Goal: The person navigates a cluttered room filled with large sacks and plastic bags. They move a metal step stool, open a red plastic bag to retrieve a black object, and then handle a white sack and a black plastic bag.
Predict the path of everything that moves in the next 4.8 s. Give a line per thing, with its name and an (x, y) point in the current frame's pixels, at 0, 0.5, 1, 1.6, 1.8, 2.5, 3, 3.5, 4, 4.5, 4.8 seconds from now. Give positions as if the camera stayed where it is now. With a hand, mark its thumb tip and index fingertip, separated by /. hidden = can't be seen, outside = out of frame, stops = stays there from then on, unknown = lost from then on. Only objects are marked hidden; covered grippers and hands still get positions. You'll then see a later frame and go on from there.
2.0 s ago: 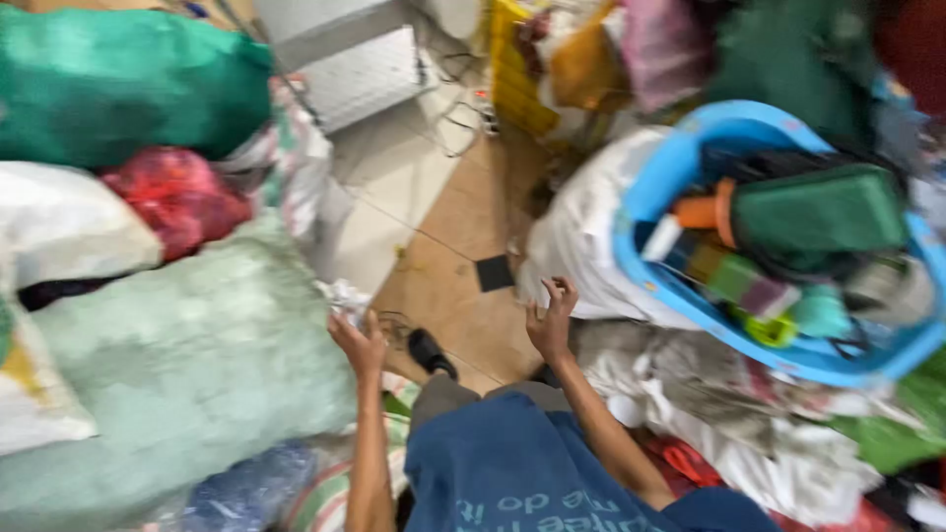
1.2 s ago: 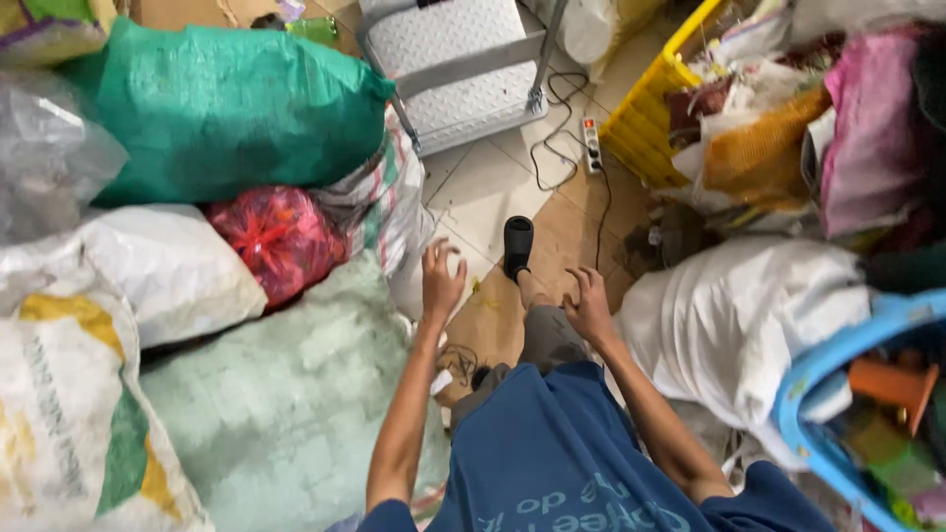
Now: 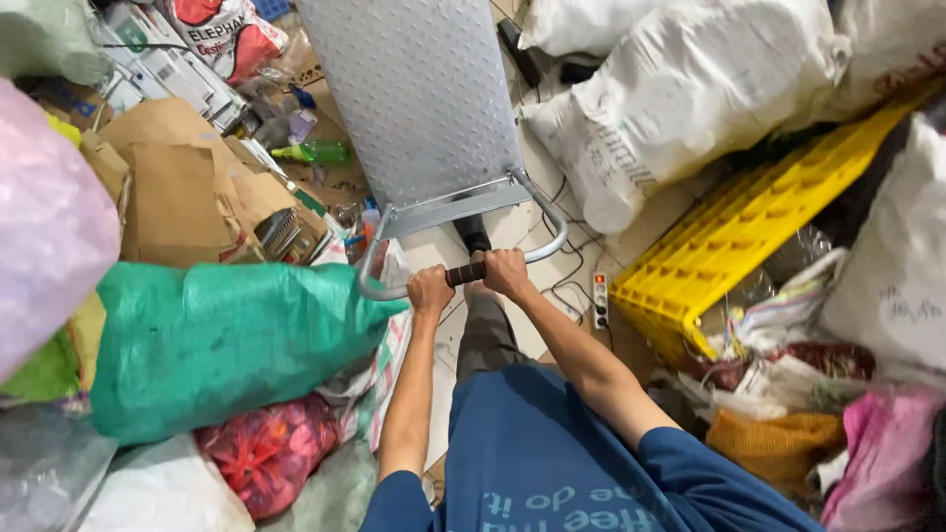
metal step stool: (421, 126) (393, 52) outside outside outside outside stops
left hand: (445, 277)/(443, 277) (388, 167)/(372, 163) (357, 40)/(352, 34) outside outside outside outside outside outside outside outside
right hand: (487, 269)/(491, 266) (422, 157)/(425, 156) (406, 20)/(407, 15) outside outside outside outside outside outside outside outside

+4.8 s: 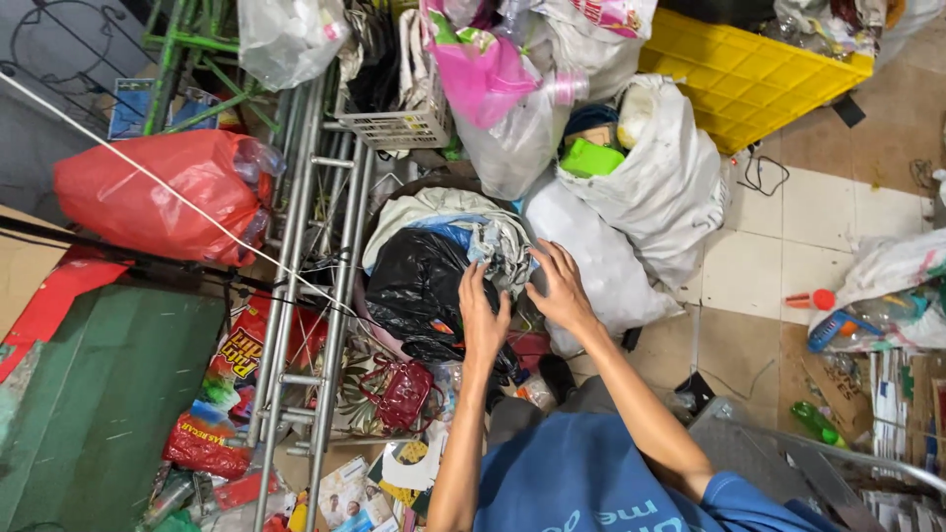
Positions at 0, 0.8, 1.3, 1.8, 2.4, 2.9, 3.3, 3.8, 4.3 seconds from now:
left hand: (504, 293)/(483, 263) (522, 286)/(501, 255) (685, 287)/(682, 250) (808, 292)/(817, 260) (801, 205)/(799, 179) outside outside outside outside
right hand: (529, 285)/(532, 249) (542, 276)/(550, 234) (700, 288)/(736, 254) (853, 322)/(900, 300) (916, 209)/outside outside outside outside outside

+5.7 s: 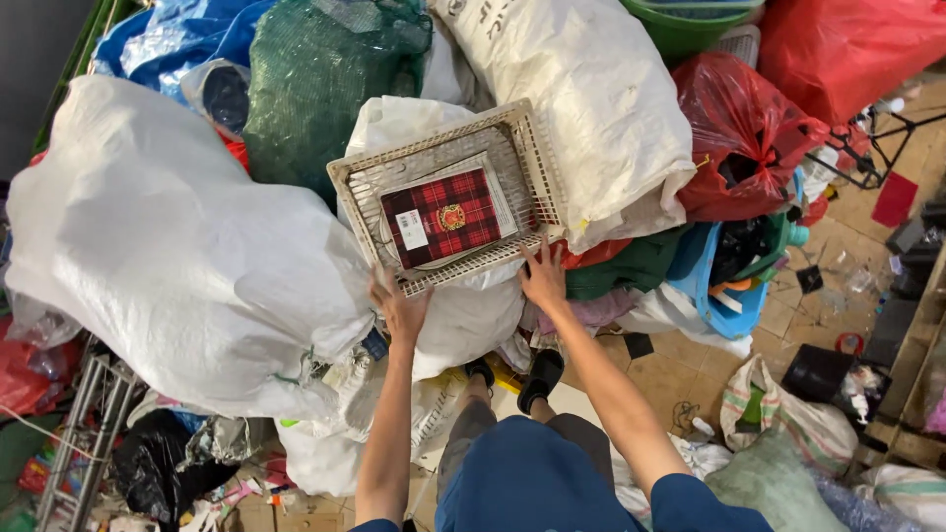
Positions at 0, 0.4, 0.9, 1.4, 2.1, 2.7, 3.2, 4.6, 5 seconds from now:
left hand: (433, 288)/(404, 262) (382, 280)/(369, 276) (386, 281)/(372, 275) (381, 279)/(363, 272) (480, 292)/(440, 294) (648, 229)/(640, 198) (625, 315)/(629, 281) (579, 293)/(578, 278) (597, 336)/(602, 319)
right hand: (519, 272)/(517, 241) (513, 274)/(516, 247) (515, 287)/(521, 253) (519, 293)/(521, 254) (629, 373)/(659, 359) (639, 477)/(649, 478) (600, 493)/(608, 494) (659, 328)/(671, 317) (643, 352)/(653, 335)

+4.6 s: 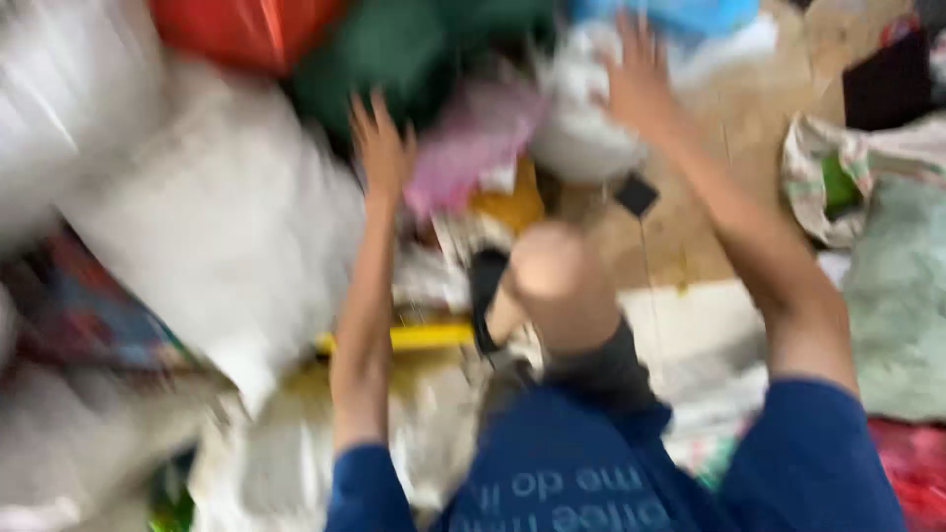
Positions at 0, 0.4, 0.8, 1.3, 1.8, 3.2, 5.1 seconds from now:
left hand: (411, 126)/(376, 90) (469, 168)/(439, 120) (524, 149)/(490, 116) (567, 73)/(540, 39) unknown
right hand: (588, 96)/(594, 54) (570, 140)/(560, 84) (594, 121)/(591, 63) (625, 47)/outside (629, 39)/outside outside unknown

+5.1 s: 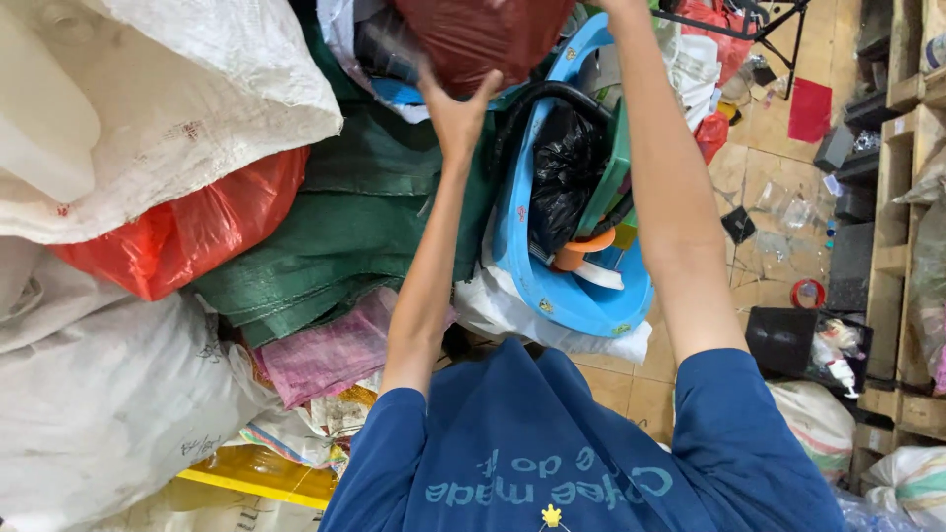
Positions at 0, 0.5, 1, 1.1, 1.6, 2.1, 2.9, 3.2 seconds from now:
knotted dark red plastic bag: (485, 37) (543, 44) (552, 33) (548, 33) (491, 72) (472, 115) (459, 109) (448, 112)
left hand: (500, 76)/(420, 51) (536, 144)/(499, 96) unknown

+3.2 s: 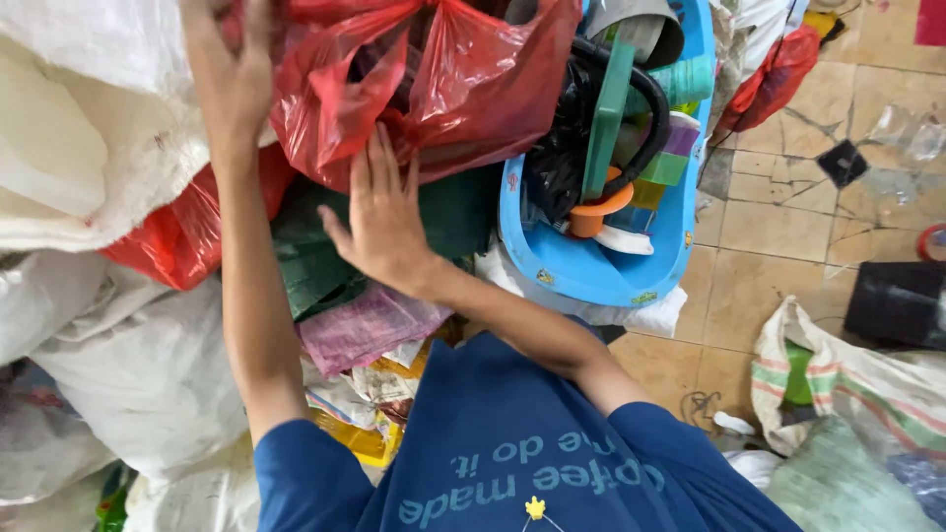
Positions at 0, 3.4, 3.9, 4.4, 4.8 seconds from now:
knotted dark red plastic bag: (421, 81) (429, 59) (414, 81) (414, 110) (434, 119)
black rectangular plastic piece: hidden (313, 153) (313, 153) (313, 153) (373, 201)
left hand: (268, 14)/outside (217, 6)/(231, 3) (307, 101)/(313, 137) (343, 137)/(334, 165) (299, 146)/(286, 173)

